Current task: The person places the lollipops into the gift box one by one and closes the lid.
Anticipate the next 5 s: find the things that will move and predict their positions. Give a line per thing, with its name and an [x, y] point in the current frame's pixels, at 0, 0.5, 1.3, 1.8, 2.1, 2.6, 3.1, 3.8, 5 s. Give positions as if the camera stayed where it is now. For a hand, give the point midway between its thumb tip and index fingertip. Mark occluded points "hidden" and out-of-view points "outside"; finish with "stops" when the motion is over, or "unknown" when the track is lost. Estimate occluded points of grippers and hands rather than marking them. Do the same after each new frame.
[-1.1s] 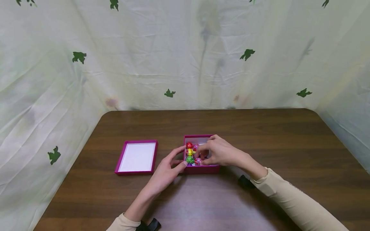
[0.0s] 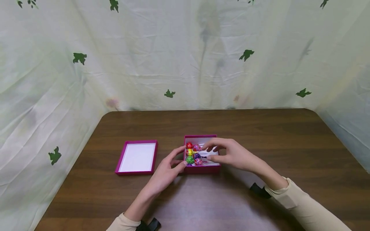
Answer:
pink gift box lid: [137, 157] [137, 157] [137, 157] [137, 157] [137, 158] [133, 160] [129, 157] [139, 148] [187, 141]
left hand: [181, 154] [155, 151] [115, 154] [116, 156] [117, 156] [113, 158] [106, 154] [114, 146] [161, 143]
right hand: [200, 154] [182, 158] [151, 165] [147, 159] [146, 160] [142, 162] [139, 160] [154, 150] [203, 140]

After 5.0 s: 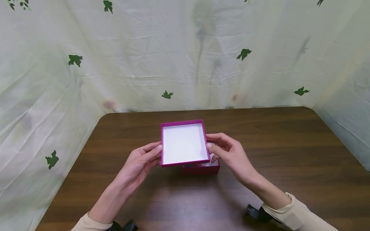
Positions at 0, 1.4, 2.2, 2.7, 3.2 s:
pink gift box lid: [184, 143] [202, 142] [200, 146] [200, 149] [200, 151]
left hand: [159, 145] [175, 140] [176, 145] [177, 148] [178, 149]
right hand: [201, 141] [218, 139] [211, 144] [211, 147] [211, 149]

